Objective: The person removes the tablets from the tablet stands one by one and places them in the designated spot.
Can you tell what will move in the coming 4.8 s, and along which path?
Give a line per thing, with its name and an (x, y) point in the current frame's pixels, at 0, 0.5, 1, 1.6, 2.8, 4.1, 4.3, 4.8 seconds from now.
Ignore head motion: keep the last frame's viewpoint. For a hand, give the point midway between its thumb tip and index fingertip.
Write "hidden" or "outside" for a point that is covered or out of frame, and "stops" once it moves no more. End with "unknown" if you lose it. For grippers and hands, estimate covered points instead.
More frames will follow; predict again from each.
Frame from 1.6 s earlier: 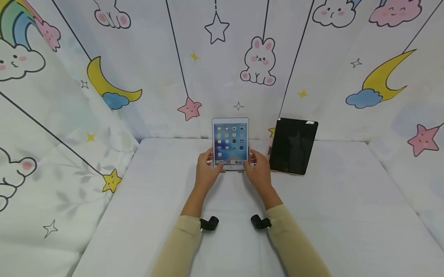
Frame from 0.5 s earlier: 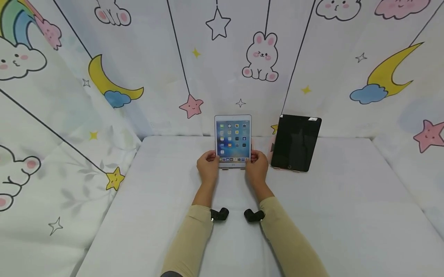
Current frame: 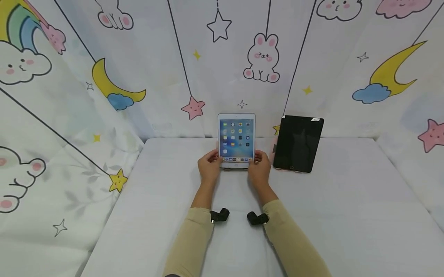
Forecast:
white tablet: (237, 140) (226, 136) (208, 140) (193, 148) (195, 161) stops
left hand: (221, 153) (209, 150) (190, 152) (175, 157) (176, 166) (177, 171) (175, 167) (180, 154)
right hand: (254, 156) (245, 152) (226, 153) (211, 158) (208, 171) (206, 174) (207, 173) (217, 155)

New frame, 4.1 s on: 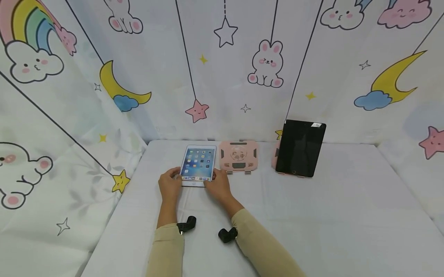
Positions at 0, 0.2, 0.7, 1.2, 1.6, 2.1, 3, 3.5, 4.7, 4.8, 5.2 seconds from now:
black tablet: (300, 148) (300, 148) (300, 148) (300, 148) (300, 148) (301, 148) (300, 149) (301, 148) (322, 140) (326, 140) (340, 144)
left hand: (180, 172) (178, 169) (184, 156) (227, 140) (263, 144) (281, 155) (281, 163) (281, 163) (301, 156) (306, 157) (321, 159)
right hand: (208, 177) (210, 176) (221, 157) (254, 140) (290, 141) (318, 153) (314, 168) (314, 167) (338, 161) (342, 162) (359, 164)

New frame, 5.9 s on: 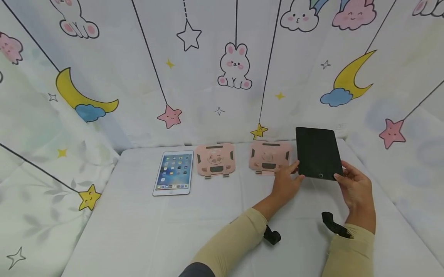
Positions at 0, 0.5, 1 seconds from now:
black tablet: (319, 153) (313, 163) hidden
right hand: (340, 167) (334, 174) unknown

